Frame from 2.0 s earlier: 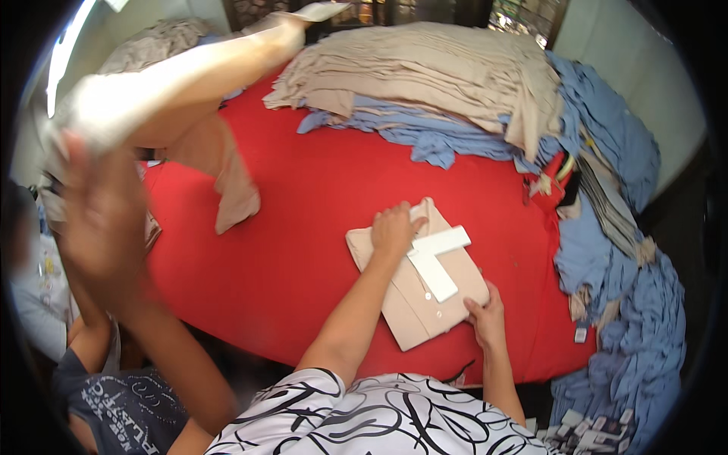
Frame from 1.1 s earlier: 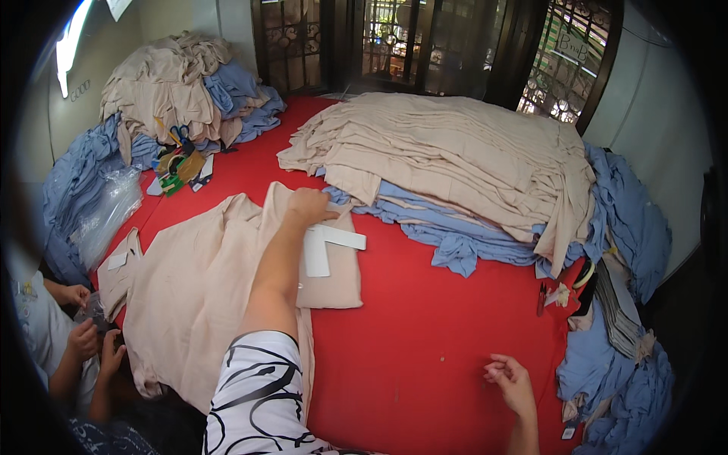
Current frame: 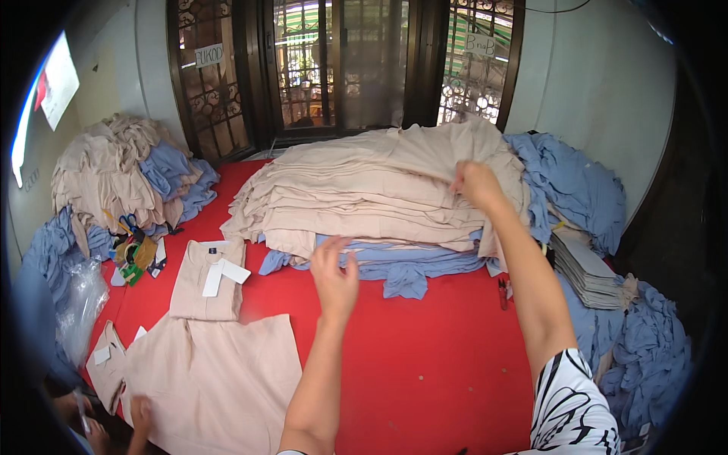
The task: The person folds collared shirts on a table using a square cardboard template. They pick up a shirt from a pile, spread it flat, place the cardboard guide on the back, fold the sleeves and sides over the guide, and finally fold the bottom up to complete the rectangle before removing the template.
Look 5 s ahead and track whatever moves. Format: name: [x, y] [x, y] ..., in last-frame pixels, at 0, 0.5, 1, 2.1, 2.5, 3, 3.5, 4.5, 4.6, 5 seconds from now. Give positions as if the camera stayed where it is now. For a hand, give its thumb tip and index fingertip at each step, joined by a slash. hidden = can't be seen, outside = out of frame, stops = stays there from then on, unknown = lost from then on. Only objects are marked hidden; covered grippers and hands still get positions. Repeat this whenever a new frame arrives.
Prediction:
beige collared shirt with navy tag: [415, 157] [382, 359] [385, 384] [399, 418] [402, 412] [399, 417] [428, 324] [490, 403] [451, 361] [428, 376]
loose beige collared shirt: hidden hidden hidden [454, 295] [444, 248] [557, 286] stops
left hand: [346, 255]/[343, 241] [399, 388]/[388, 365] outside [384, 397]/[373, 390] [397, 400]/[382, 392] [362, 376]/[365, 362] [308, 155]/[320, 130] [283, 448]/[295, 414] [308, 321]/[289, 288] [351, 437]/[332, 443]
right hand: [454, 188]/[458, 184] outside/[433, 452] [474, 335]/[472, 321] [457, 218]/[457, 186] [426, 143]/[418, 140] [467, 205]/[471, 174] [577, 260]/[567, 260] [642, 292]/[630, 287] [609, 304]/[598, 300] [549, 390]/[556, 384]

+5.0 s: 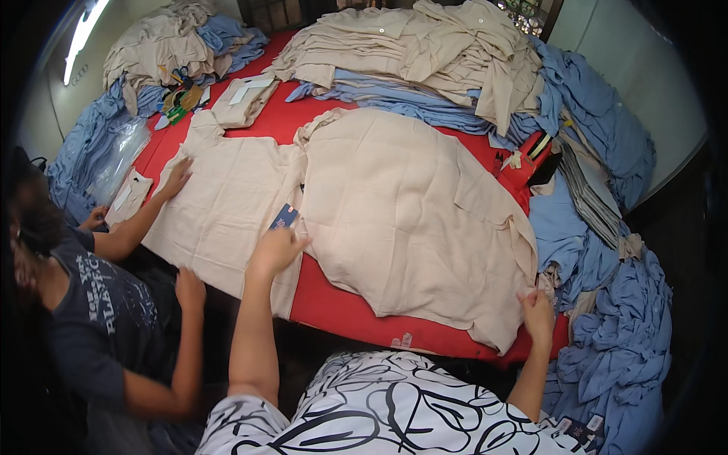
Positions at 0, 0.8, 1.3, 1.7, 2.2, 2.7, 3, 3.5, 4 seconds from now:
beige collared shirt with navy tag: [409, 222] [423, 252] [423, 252] [423, 252] [423, 252] [423, 252] [423, 252] [412, 247] [412, 235]
red tape dispenser: [525, 157] [525, 157] [525, 157] [530, 157] [545, 156] stops
small pile of blue shirts: [563, 233] [570, 232] [569, 227] [572, 223] [581, 215] stops
left hand: [312, 236]/[294, 240] [348, 260]/[343, 230] [497, 196]/[496, 158] [523, 185]/[523, 154] [541, 183]/[537, 141] [500, 204]/[505, 169] [380, 244]/[374, 216] [330, 264]/[327, 244] [327, 283]/[316, 270]
right hand: [522, 296]/[532, 295] [539, 263]/[551, 251] [545, 245]/[570, 232] [552, 243]/[575, 229] [566, 229]/[584, 212] [563, 192]/[566, 177] [557, 179]/[558, 165] [529, 213]/[529, 202] [545, 261]/[557, 253]

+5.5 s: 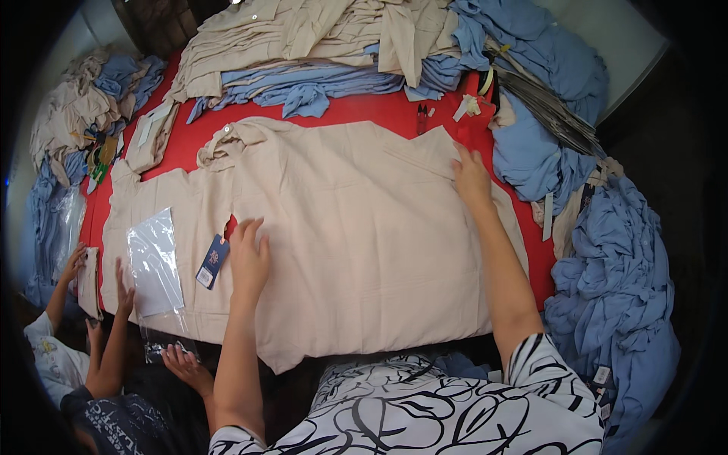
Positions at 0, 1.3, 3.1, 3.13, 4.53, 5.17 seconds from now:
beige collared shirt with navy tag: [364, 233] [369, 232] [384, 298] [398, 304] [382, 253] [382, 253]
square cardboard template: hidden hidden [321, 157] [307, 202] [303, 230] [295, 233]
left hand: [263, 241]/[258, 225] [300, 152]/[290, 133] [274, 296]/[253, 275] [274, 299]/[251, 277] [303, 246]/[282, 226] [316, 243]/[286, 220]
right hand: [459, 164]/[461, 154] [471, 148]/[478, 134] [469, 144]/[449, 126] [426, 163]/[409, 149] [343, 185]/[330, 173] [321, 199]/[309, 177]

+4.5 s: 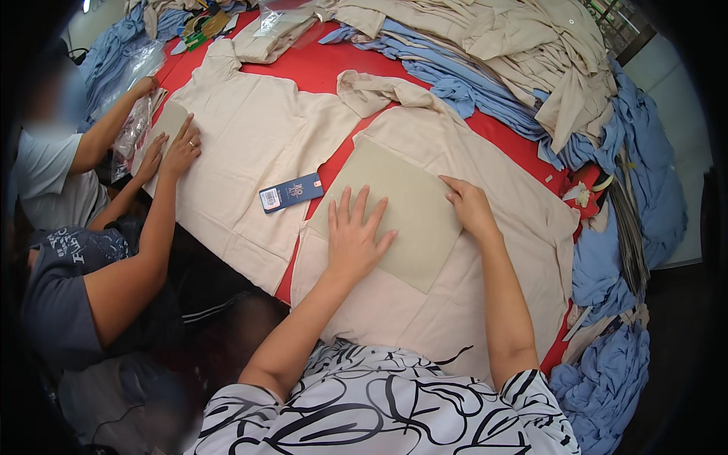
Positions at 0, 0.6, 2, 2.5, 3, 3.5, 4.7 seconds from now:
beige collared shirt with navy tag: [444, 279] [444, 279] [456, 256] [445, 268] [451, 290] [446, 287] [434, 280]
square cardboard template: [392, 214] [381, 207] [384, 281] stops
left hand: [386, 230]/[379, 201] [398, 233]/[383, 196] [396, 217]/[388, 184] [375, 205]/[367, 171] [363, 203]/[363, 183] [357, 222]/[359, 184] [366, 235]/[369, 199]
right hand: [449, 195]/[443, 177] [425, 197]/[426, 170] [426, 146]/[431, 139] [380, 212]/[371, 199] [571, 314]/[576, 305] [561, 284]/[564, 277] [465, 303]/[488, 280]

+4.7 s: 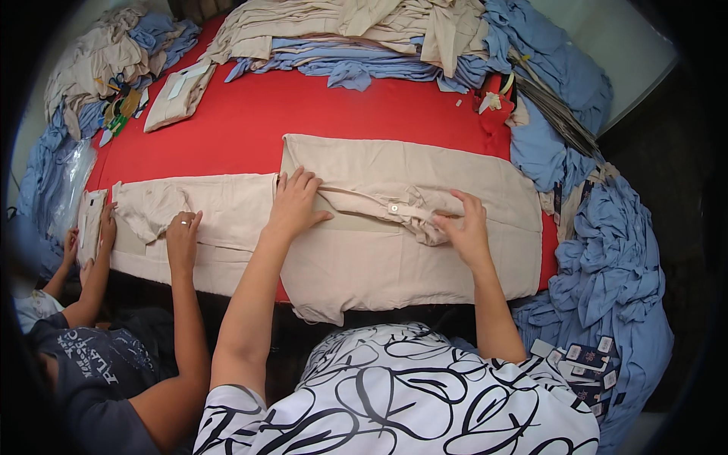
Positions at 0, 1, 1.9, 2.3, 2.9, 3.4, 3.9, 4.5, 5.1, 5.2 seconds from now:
beige collared shirt with navy tag: [404, 227] [409, 228] [410, 225] [407, 225] [396, 187] [401, 184] [390, 186] [413, 192] [420, 193] [422, 192]
left hand: [327, 214]/[316, 182] [325, 216]/[310, 191] [325, 217]/[310, 185] [313, 216]/[311, 184] [313, 184]/[301, 185] [305, 184]/[298, 174] [275, 230]/[268, 222] [310, 162]/[298, 157] [304, 156]/[295, 157] [308, 156]/[298, 156]
right hand: [438, 227]/[446, 197] [444, 211]/[440, 192] [449, 193]/[452, 177] [367, 299]/[352, 285] [386, 138]/[388, 130] [348, 218]/[350, 182] unknown

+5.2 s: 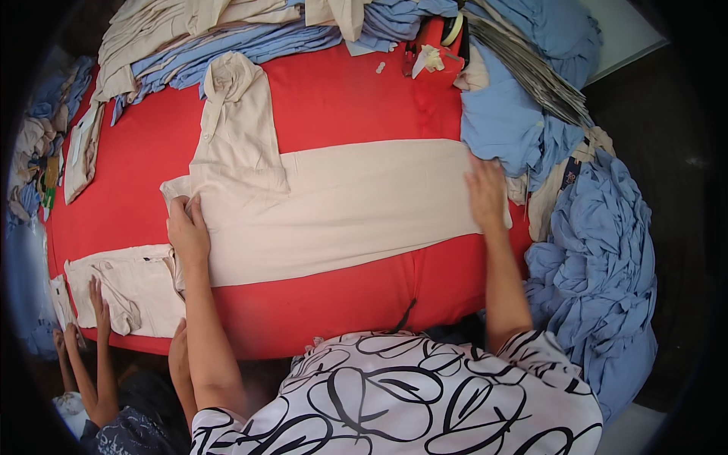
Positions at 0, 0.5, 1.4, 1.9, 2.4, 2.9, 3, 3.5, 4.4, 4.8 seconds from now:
beige collared shirt with navy tag: [336, 207] [306, 206] [294, 206] [299, 211] [308, 206] [323, 207] [330, 208] [337, 205] [308, 206] [316, 208]
left hand: [196, 199]/[188, 200] [192, 212]/[187, 200] [200, 198]/[194, 194] [200, 200]/[197, 192] [199, 200]/[193, 195] [281, 229]/[267, 188] [299, 234]/[286, 187] [432, 228]/[434, 193] [437, 211]/[442, 189] [438, 182]/[446, 167]
right hand: [468, 178]/[472, 159] [323, 114]/[312, 101] [308, 248]/[291, 249] [289, 243]/[271, 233] [258, 258]/[235, 229] [475, 191]/[497, 182] [476, 194]/[503, 187] [474, 192]/[489, 175] [430, 135]/[433, 138] [444, 178]/[444, 173]

